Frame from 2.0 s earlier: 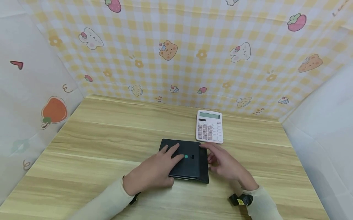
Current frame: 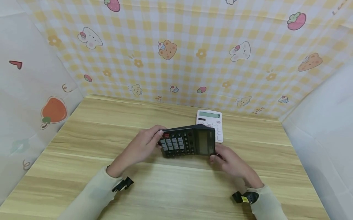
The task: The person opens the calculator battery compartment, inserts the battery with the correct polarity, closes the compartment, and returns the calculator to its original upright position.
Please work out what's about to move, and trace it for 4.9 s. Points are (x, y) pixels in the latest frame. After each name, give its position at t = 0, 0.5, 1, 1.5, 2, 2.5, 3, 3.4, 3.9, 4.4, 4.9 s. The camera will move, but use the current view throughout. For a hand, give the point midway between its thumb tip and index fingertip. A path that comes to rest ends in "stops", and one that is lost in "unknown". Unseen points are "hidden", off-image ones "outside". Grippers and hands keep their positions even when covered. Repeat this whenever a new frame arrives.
large black calculator: (188, 142) (185, 142) (191, 146) (191, 153) (187, 161) (184, 165) (183, 165) (181, 164) (177, 158) (177, 156) (177, 144)
left hand: (163, 133) (162, 135) (166, 147) (168, 157) (163, 170) (161, 172) (160, 170) (158, 170) (156, 159) (156, 156) (158, 145)
right hand: (206, 156) (210, 152) (216, 141) (211, 143) (205, 150) (200, 152) (198, 154) (197, 154) (193, 162) (188, 166) (188, 155)

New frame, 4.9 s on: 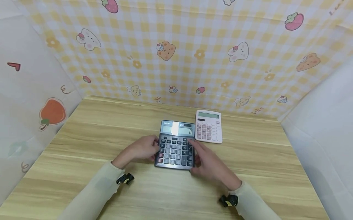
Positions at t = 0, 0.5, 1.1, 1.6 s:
large black calculator: (176, 145) (175, 135) (177, 125) hidden
left hand: (157, 146) (157, 137) (159, 131) unknown
right hand: (188, 156) (187, 146) (189, 137) unknown

